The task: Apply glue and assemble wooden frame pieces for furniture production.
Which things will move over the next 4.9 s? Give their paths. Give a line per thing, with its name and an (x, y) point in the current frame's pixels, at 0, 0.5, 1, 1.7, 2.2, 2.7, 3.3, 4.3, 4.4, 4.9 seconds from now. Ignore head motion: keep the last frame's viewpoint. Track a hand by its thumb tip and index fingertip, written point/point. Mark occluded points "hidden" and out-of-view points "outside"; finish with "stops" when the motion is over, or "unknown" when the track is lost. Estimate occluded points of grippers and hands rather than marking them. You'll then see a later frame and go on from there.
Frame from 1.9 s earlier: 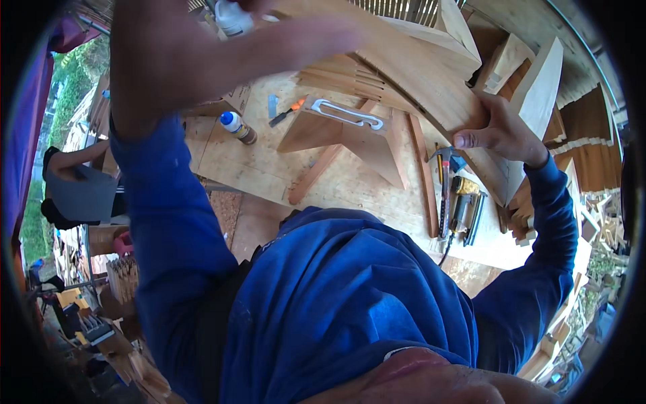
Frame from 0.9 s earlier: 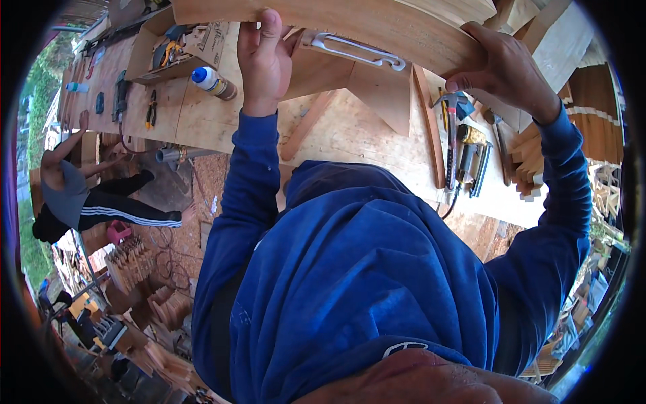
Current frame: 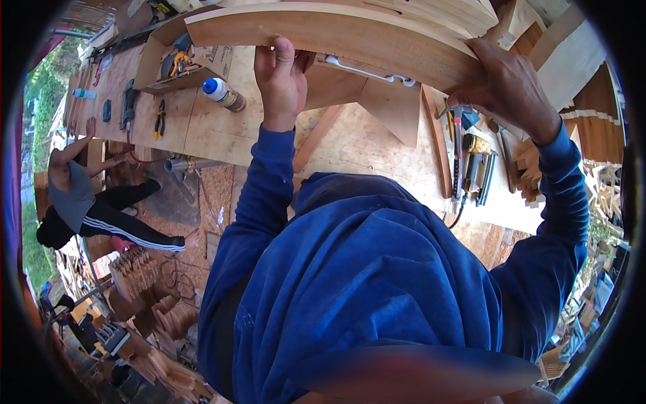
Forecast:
long angled wooden frame piece: (378, 42) (373, 46) (371, 52) (402, 60) (399, 70) (342, 51) (295, 39) (303, 37) (303, 34) (277, 19)
left hand: (281, 38)/(280, 24) (280, 42)/(276, 22) (281, 52)/(275, 27) (265, 53)/(263, 26) (260, 47)/(269, 19) (258, 45)/(264, 16) (253, 46)/(262, 16) (255, 44)/(264, 16) (261, 42)/(273, 13) (266, 34)/(281, 9)
right hand: (459, 104)/(464, 43) (453, 108)/(465, 56) (452, 108)/(468, 62) (467, 136)/(491, 127) (448, 106)/(466, 83) (441, 93)/(471, 74) (446, 101)/(468, 81) (440, 97)/(470, 71) (443, 92)/(467, 64) (447, 77)/(449, 66)

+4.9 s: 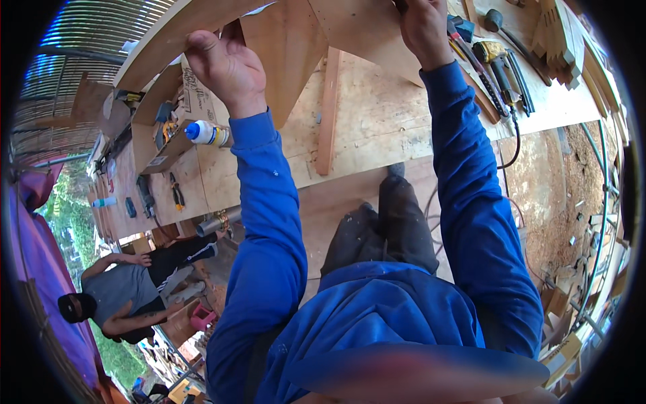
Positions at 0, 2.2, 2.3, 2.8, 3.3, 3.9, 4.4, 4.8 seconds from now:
long angled wooden frame piece: (187, 18) outside outside outside outside outside outside outside
left hand: (187, 38)/(193, 13) (236, 11)/outside (237, 14)/outside (235, 19)/outside (243, 15)/outside (248, 19)/outside outside outside
right hand: outside outside outside outside outside outside outside (466, 38)/(462, 20)

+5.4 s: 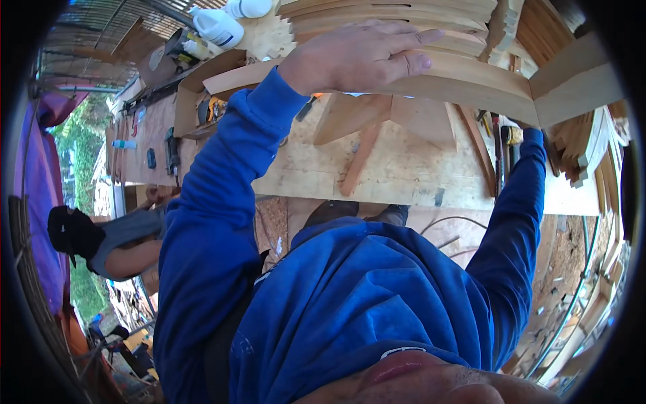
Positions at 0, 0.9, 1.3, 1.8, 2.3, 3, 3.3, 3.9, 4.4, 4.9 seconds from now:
long angled wooden frame piece: (444, 79) (460, 85) (458, 75) (449, 63) (443, 53) (426, 69) (435, 73) (440, 84) (423, 90) (330, 83)
blue sponge: (521, 123) (364, 132) (334, 156) (386, 155) (418, 151) (459, 181) (468, 164) stops
yellow pneumatic nail gun: (513, 149) (513, 149) (513, 149) (513, 149) (513, 149) (513, 149) (513, 149) (525, 144) (552, 194) (439, 199)
left hand: (425, 67)/(430, 34) (431, 65)/(425, 55) (428, 47)/(428, 41) (436, 45)/(442, 34) (419, 30)/(424, 27) (413, 37)/(435, 26) (402, 58)/(417, 55) (450, 58)/(452, 40) (435, 80)/(459, 54) (440, 78)/(475, 65)
right hand: (515, 105)/(519, 86) (408, 100)/(413, 98) (398, 118)/(410, 111) (395, 114)/(410, 106) (411, 108)/(439, 96) (461, 160)/(486, 163) (467, 156)/(485, 154) (507, 142)/(527, 143) (536, 197)/(536, 204) (417, 195)/(424, 186)

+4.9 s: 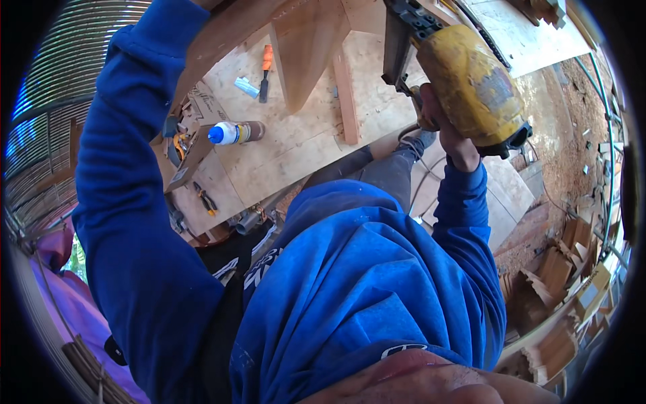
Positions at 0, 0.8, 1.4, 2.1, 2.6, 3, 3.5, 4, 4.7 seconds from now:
long angled wooden frame piece: (252, 18) (239, 25) (250, 21) (278, 5) (270, 9) (254, 14) (258, 12) (261, 14) outside
yellow pneumatic nail gun: (459, 81) (443, 63) (438, 67) (412, 75) (413, 74) (415, 69) (399, 80) (399, 81) (520, 72)
right hand: (430, 95)/(431, 83) (414, 77)/(409, 63) (401, 82)/(401, 61) (374, 97)/(372, 67) (370, 94)/(373, 65) (374, 91)/(377, 70) (363, 103)/(355, 78) (355, 103)/(357, 71) (516, 83)/(520, 75)

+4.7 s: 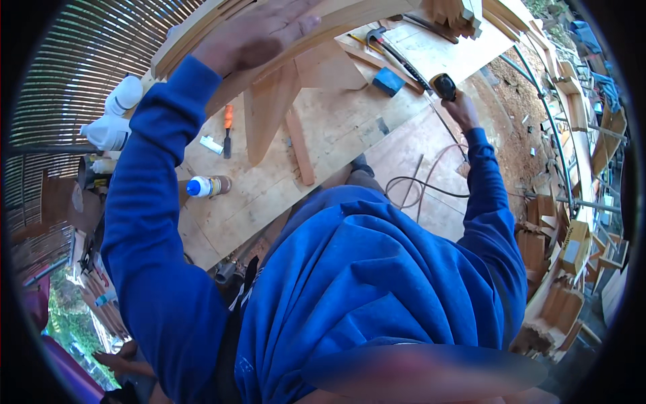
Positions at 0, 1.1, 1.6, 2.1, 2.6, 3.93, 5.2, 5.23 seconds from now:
long angled wooden frame piece: (323, 28) (282, 30) (317, 20) (310, 15) (296, 22) (321, 23) (279, 70) (286, 66)
wooden base with pointed legs: (297, 76) (297, 76) (297, 76) (297, 76) (297, 76) (285, 77) (332, 56) (341, 54)
blue sponge: (388, 82) (353, 27) (373, 78) (227, 114) (224, 129) hidden (410, 27) (410, 27)
yellow pneumatic nail gun: (445, 91) (429, 49) stops
left hand: (315, 20)/outside (230, 23)/(233, 9) (223, 33)/(219, 17) (232, 31)/outside (235, 36)/(237, 19) (301, 78)/(294, 80) (300, 86)/(293, 80) (297, 90)/(290, 83)
right hand: (442, 101)/(445, 93) (369, 44)/(350, 28) (384, 75)/(381, 68) (281, 95)/(251, 108) (259, 114)/(230, 127) outside (138, 193)/(115, 124) (136, 190)/(116, 118)

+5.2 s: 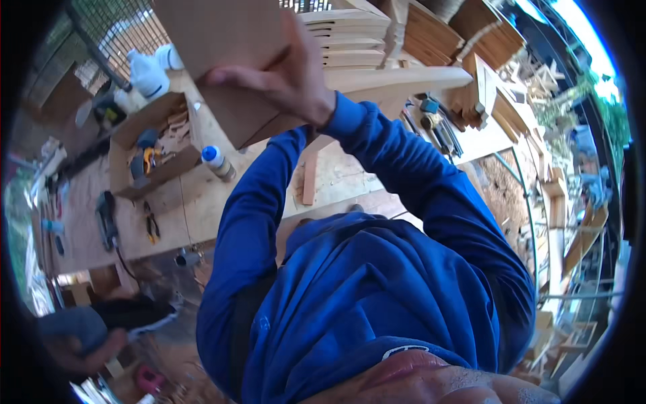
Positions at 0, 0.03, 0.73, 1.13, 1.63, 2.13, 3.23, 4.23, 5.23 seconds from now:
long angled wooden frame piece: (348, 83) (353, 82) (392, 80) (364, 74) (360, 72) (371, 66) (329, 66) (342, 60) (304, 65)
wooden base with pointed legs: (368, 104) (375, 105) (307, 130) (291, 131) stops
blue sponge: (429, 105) (429, 105) (429, 105) (425, 106) (374, 117) (343, 94) (423, 107) stops
yellow pneumatic nail gun: (439, 131) (439, 131) (439, 131) (439, 131) (439, 131) (439, 131) (466, 127) (383, 118) (371, 104)
left hand: (341, 112)/(334, 108) (337, 114)/(330, 109) (365, 106)/(358, 93) (351, 49)/(337, 52) (367, 57)/(353, 55) (359, 54)/(353, 51) (356, 43)/(352, 42) (364, 53)/(353, 36) (364, 52)/(358, 32)
right hand: (231, 77)/(252, 24) (222, 80)/(248, 24) (413, 61)/(414, 53) (417, 105)/(431, 101) (395, 126)/(400, 115) (379, 113)/(368, 105) (460, 127)/(460, 128) (359, 135)/(370, 120) (351, 120)/(357, 104)

